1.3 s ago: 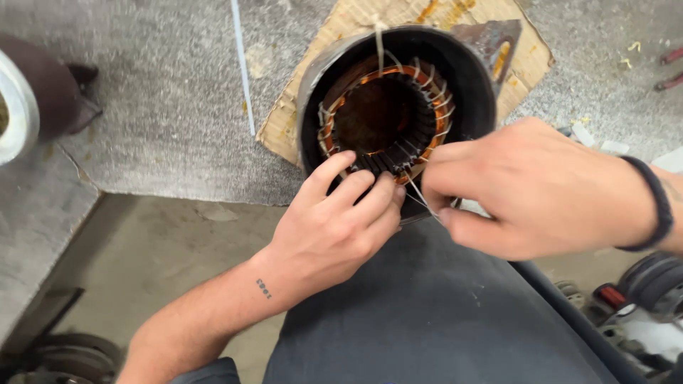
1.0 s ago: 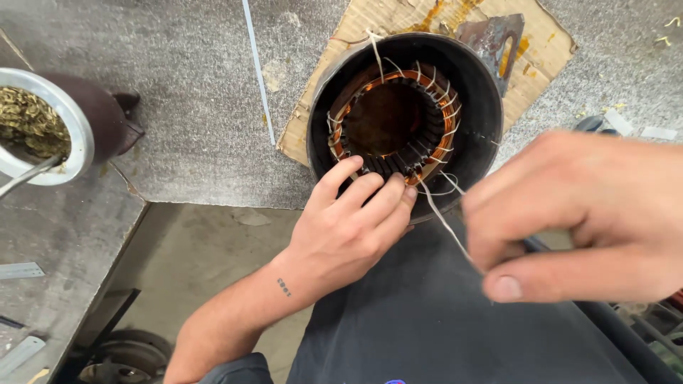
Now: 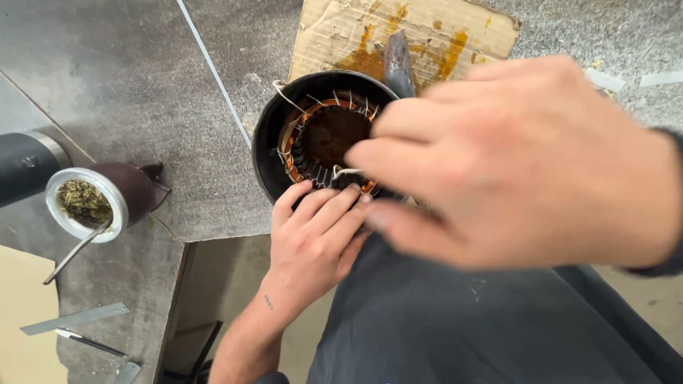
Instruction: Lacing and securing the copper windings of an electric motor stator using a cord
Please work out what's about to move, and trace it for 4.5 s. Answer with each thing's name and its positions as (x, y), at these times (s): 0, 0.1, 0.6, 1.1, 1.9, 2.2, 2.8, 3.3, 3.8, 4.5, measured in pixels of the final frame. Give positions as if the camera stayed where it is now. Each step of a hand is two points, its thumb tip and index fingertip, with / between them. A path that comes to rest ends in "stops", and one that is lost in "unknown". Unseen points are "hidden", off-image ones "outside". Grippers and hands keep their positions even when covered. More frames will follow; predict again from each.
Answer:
white lacing cord: (346, 171) hidden hidden hidden (384, 229) (392, 203) (403, 159) (410, 150) (410, 192) (373, 173)
left hand: (369, 223)/(367, 207) (351, 221)/(357, 226) (386, 217)/(370, 206) (368, 221)/(367, 207) (391, 215)/(374, 178) (385, 215)/(378, 230) (412, 188)/(377, 202) (436, 173)/(399, 192) (417, 226)/(396, 223) (340, 191)/(338, 156)
right hand: (368, 201)/(407, 173) (332, 229)/(390, 194) (265, 165)/(290, 200) (365, 246)/(383, 282) (416, 318)/(450, 300) (423, 280)/(439, 265) (361, 124)/(299, 79) (342, 111)/(288, 78) (365, 194)/(362, 185) (375, 188)/(411, 190)

